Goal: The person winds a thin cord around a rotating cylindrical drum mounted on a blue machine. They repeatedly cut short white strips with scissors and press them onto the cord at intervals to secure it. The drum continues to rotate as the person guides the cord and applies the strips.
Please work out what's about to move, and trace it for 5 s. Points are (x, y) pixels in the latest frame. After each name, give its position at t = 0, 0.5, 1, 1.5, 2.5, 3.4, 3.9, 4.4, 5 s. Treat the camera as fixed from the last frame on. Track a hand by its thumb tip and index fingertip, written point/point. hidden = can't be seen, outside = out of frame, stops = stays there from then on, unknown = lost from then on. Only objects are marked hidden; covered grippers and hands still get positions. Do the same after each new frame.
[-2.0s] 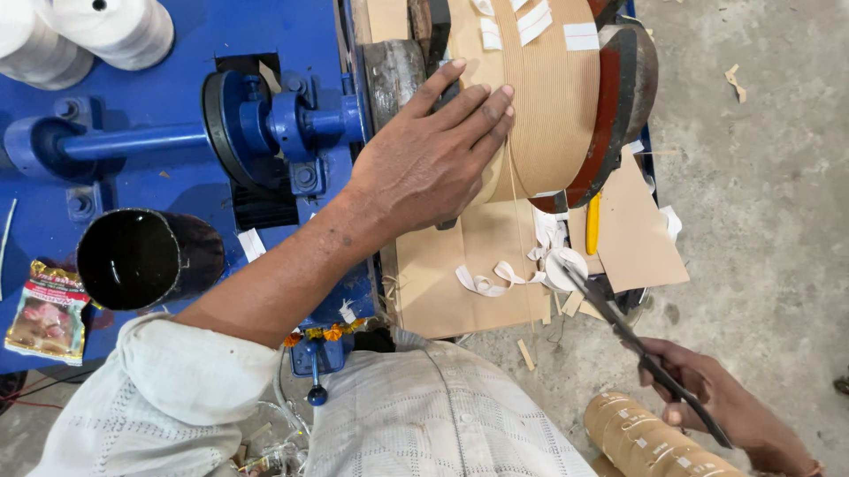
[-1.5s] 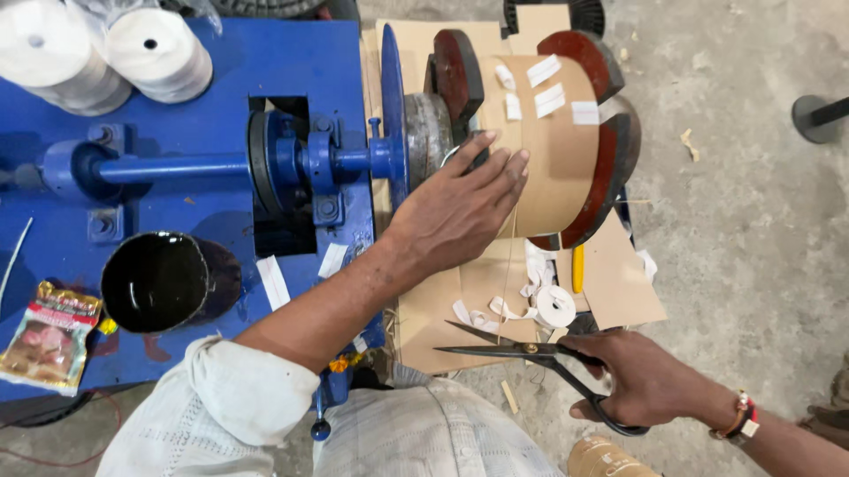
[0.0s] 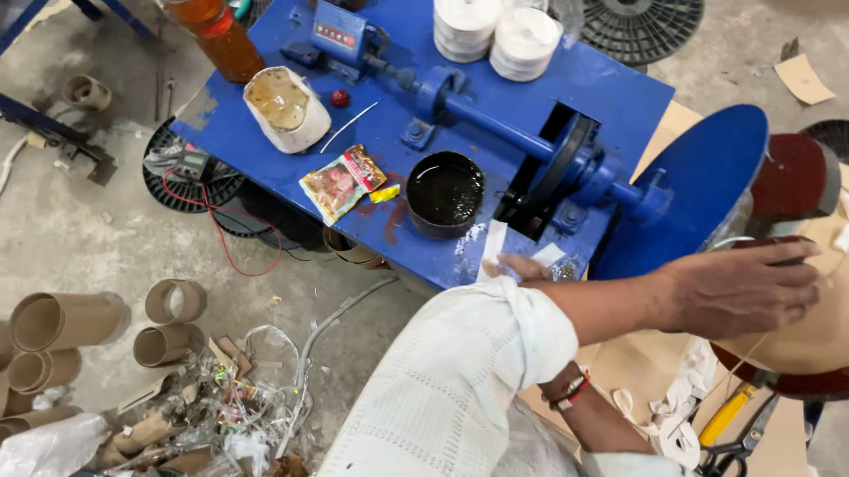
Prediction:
paper-covered winding drum with red flanges: (796, 285) (794, 292) outside (818, 295) (814, 297) (799, 276) (820, 290) (818, 285) (801, 278)
thin tan cord: (743, 359) (743, 359) (743, 359) (743, 359) (713, 381) (717, 378) (706, 391) (677, 368) (647, 381)
left hand: (776, 310)/(796, 300) (807, 312)/(801, 305) (794, 324)/(793, 311) (738, 314)/(796, 292) (727, 311)/(794, 290) (762, 308)/(799, 295) (742, 309)/(785, 295) (731, 310)/(777, 297) (692, 328)/(746, 314)
right hand: (472, 310)/(488, 269) (418, 242)/(446, 201) (447, 249)/(458, 234) (427, 247)/(437, 223) (650, 454)/(634, 451) (673, 440)/(660, 442) (663, 454)/(668, 461) (641, 432)/(631, 426) (617, 437)/(619, 442)

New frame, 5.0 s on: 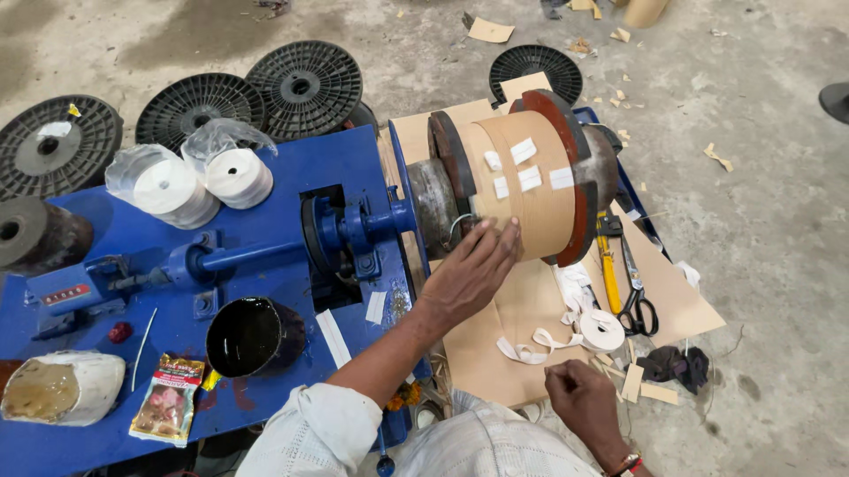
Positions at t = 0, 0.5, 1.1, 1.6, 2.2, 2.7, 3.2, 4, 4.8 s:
thin tan cord: (537, 311) (537, 313) (537, 315) (537, 315) (530, 286) (553, 198) (521, 147) (509, 175) (516, 169)
left hand: (497, 267)/(512, 232) (496, 309)/(518, 279) (451, 214)/(433, 180) (451, 219)/(435, 187) (494, 257)/(493, 229) (503, 263)/(498, 234) (506, 265)/(500, 239) (509, 269)/(497, 240) (507, 269)/(492, 239)
right hand: (551, 372)/(557, 374) (653, 258)/(666, 237) (511, 214)/(508, 178) (508, 220)/(510, 192) (522, 322)/(517, 310) (555, 230)/(542, 224) (522, 139)/(513, 134) (511, 193)/(501, 186) (515, 190)/(506, 184)

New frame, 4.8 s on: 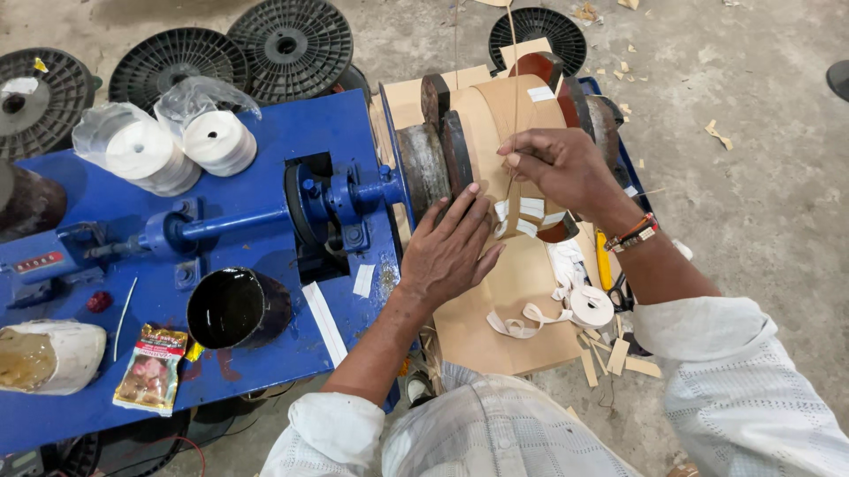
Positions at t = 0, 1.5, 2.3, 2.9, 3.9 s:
thin tan cord: (513, 139) (481, 39) hidden hidden hidden
short white tape strip: (500, 228) (497, 228) (503, 229) (503, 229) (494, 249)
left hand: (499, 244)/(485, 213) (512, 162)/(493, 182) (487, 154)/(485, 132) (491, 164)/(487, 139) (491, 166)/(485, 137)
right hand: (512, 162)/(503, 155) (488, 253)/(488, 249) (501, 337)/(498, 333) (507, 275)/(504, 269) (487, 262)/(488, 257)

